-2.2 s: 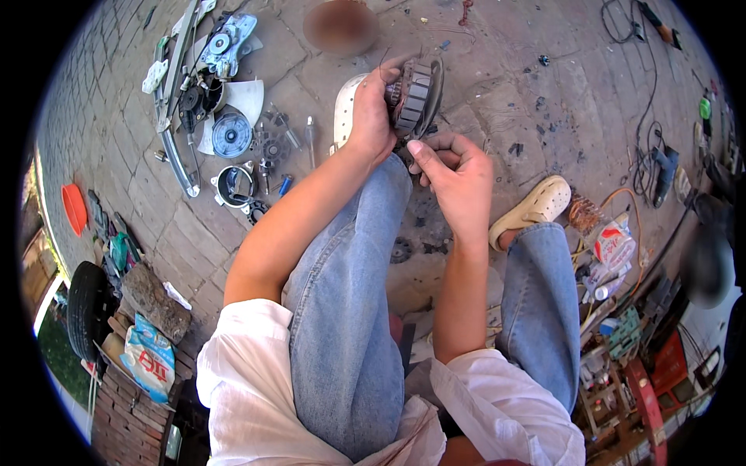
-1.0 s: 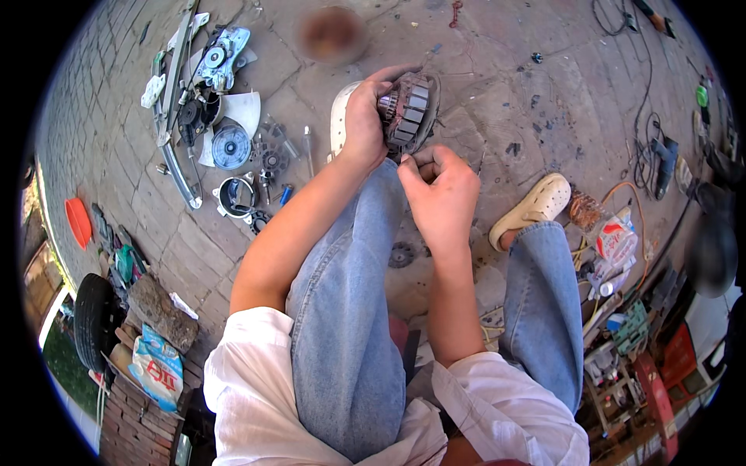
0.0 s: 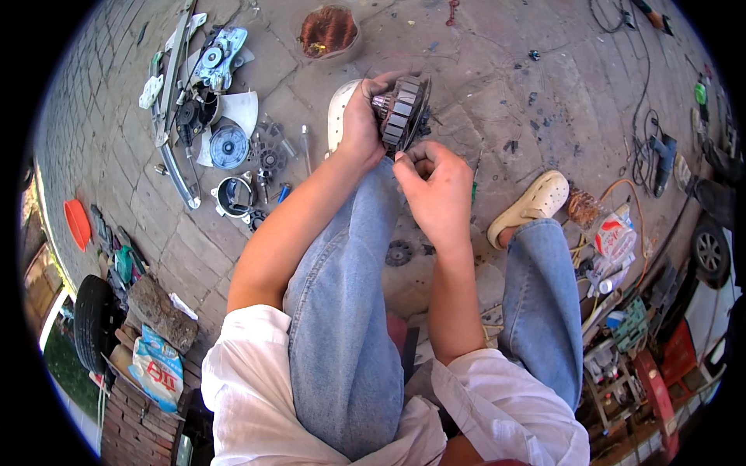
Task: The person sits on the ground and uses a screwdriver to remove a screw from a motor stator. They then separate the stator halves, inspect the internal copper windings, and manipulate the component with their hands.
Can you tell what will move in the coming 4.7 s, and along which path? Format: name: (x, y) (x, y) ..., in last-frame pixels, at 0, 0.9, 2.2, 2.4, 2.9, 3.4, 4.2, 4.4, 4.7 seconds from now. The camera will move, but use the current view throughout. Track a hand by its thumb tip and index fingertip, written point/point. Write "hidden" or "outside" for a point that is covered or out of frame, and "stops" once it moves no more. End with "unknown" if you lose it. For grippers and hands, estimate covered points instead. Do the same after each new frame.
motor armature with copper windings and black end plate: (403, 113) (412, 118) (421, 121) (427, 123) (465, 137) (487, 147) hidden hidden (648, 435)
left hand: (379, 84)/(410, 72) (376, 84)/(433, 66) (402, 86)/(438, 73) (404, 83)/(437, 74) (439, 95)/(451, 97) (464, 168)/(463, 96) unknown
right hand: (399, 160)/(408, 168) (375, 178)/(466, 107) (398, 157)/(461, 94) (411, 155)/(455, 98) (505, 152)/(467, 115) (525, 173)/(487, 121) unknown

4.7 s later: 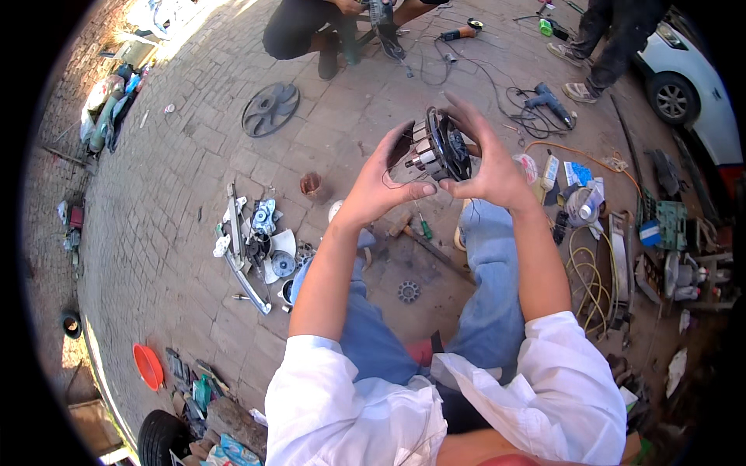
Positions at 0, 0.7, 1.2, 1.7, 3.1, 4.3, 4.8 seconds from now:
motor armature with copper windings and black end plate: (436, 147) (442, 171) (414, 181) (425, 189) (417, 190) (435, 213) (440, 231)
left hand: (432, 197)/(407, 126) (463, 212)/(420, 134) (431, 223)/(376, 143) (428, 227)/(387, 145) (429, 246)/(400, 148) (434, 254)/(408, 164) (431, 254)/(417, 195)
right hand: (440, 190)/(451, 98) (458, 215)/(455, 111) (443, 245)/(429, 125) (439, 240)/(422, 132) (442, 232)/(426, 138) (449, 262)/(439, 156) (444, 272)/(448, 224)

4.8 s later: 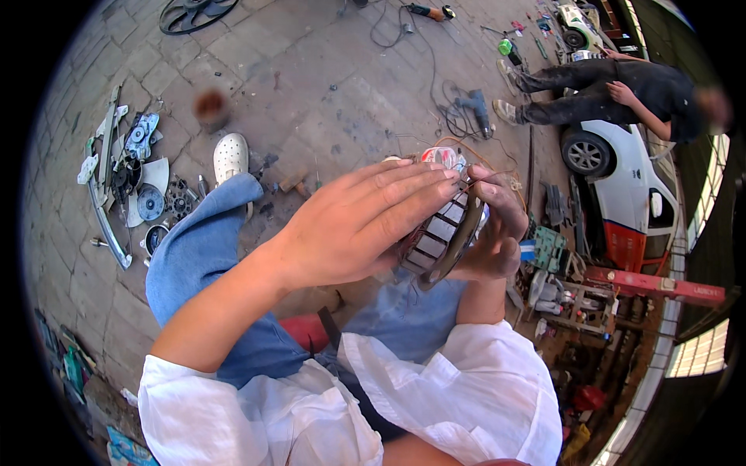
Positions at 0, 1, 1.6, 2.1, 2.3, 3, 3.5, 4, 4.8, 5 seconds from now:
motor armature with copper windings and black end plate: (443, 231) (424, 227) (389, 190) (353, 167) (353, 172) (311, 110) (338, 102) (357, 100) (426, 90) (447, 90)
left hand: (398, 247)/(449, 184) (382, 243)/(438, 175) (376, 253)/(366, 104) (351, 236)/(330, 94) (350, 235)/(331, 94) (354, 145)/(285, 52) (358, 139)/(300, 49) (364, 131)/(325, 43) (418, 139)/(412, 44) (416, 113)/(416, 53)
right hand: (409, 271)/(498, 240) (422, 266)/(463, 209) (385, 238)/(427, 125) (368, 215)/(381, 142) (376, 202)/(383, 146) (378, 165)/(380, 156) (373, 144)/(374, 90) (352, 128)/(363, 88) (473, 107)/(443, 81) (491, 114)/(455, 80)

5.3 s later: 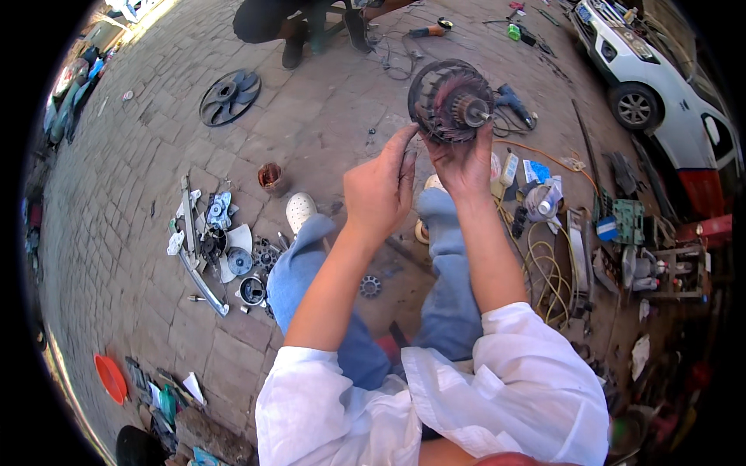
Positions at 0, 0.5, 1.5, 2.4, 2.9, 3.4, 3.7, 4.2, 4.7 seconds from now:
motor armature with copper windings and black end plate: (451, 103) (471, 102) (470, 125) (466, 126) (454, 134) (444, 128) (444, 115) (442, 114) (415, 153)
left hand: (410, 157)/(412, 128) (449, 183)/(458, 165) (435, 127)/(417, 92) (406, 122)/(398, 93) (402, 122)/(391, 96) (384, 114)/(376, 92) (375, 114)/(363, 105) (388, 126)/(414, 154) (398, 179)/(422, 188)
right hand: (494, 118)/(453, 93) (510, 123)/(471, 92) (508, 127)/(460, 103) (516, 126)/(473, 100) (498, 132)/(461, 106) (481, 139)/(457, 108) (456, 131)/(459, 103) (431, 138)/(454, 106) (406, 191)/(415, 130)

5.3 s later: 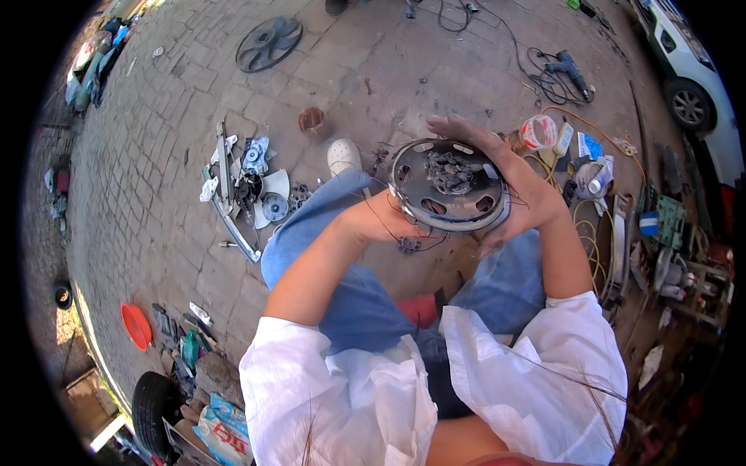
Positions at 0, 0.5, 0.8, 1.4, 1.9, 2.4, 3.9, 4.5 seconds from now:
motor armature with copper windings and black end plate: (449, 185) (454, 192) (453, 192) (442, 216) (440, 216) (440, 212) (421, 173) (406, 159)
left hand: (436, 236)/(449, 212) (435, 236)/(451, 211) (444, 236)/(455, 202) (444, 247)/(462, 200) (444, 249)/(462, 203) (430, 247)/(452, 210) (426, 217)/(440, 222) (419, 194)/(427, 198)
right hand: (483, 257)/(450, 133) (479, 253)/(442, 139) (468, 233)/(435, 135) (456, 246)/(419, 158) (452, 241)/(422, 164) (450, 236)/(422, 158) (455, 183)/(405, 144) (440, 165)/(448, 99)

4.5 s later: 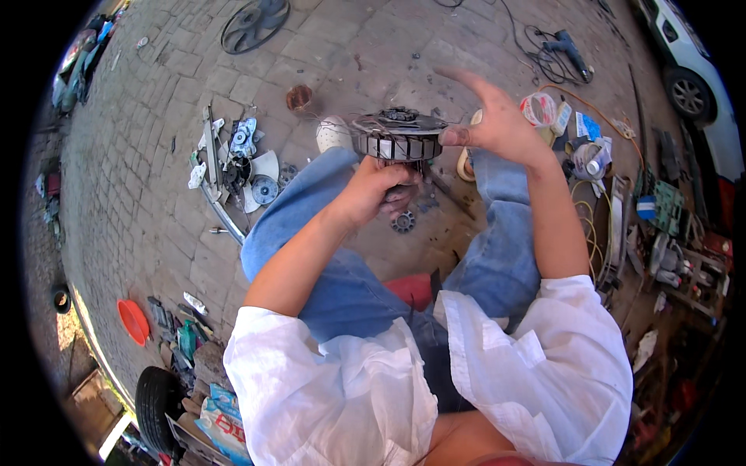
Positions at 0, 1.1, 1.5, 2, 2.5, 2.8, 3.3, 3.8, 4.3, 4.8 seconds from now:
motor armature with copper windings and black end plate: (399, 136) (371, 102) (371, 102) (377, 106) (381, 106) (383, 106) (379, 102) (392, 112) (387, 116) (390, 121)
left hand: (413, 173)/(422, 177) (398, 123)/(400, 135) (397, 125)/(395, 136) (401, 127)/(398, 139) (395, 128)/(394, 149) (395, 122)/(392, 151) (400, 118)/(404, 137) (416, 134)/(418, 143) (410, 140)/(418, 151) (411, 143)/(399, 166)
right hand: (436, 143)/(444, 73) (398, 104)/(391, 98) (398, 103)/(392, 97) (395, 104)/(395, 100) (385, 134)/(410, 94) (380, 134)/(416, 93) (400, 125)/(427, 98) (431, 86)/(426, 91) (449, 107)/(442, 117) (441, 92)/(434, 97)

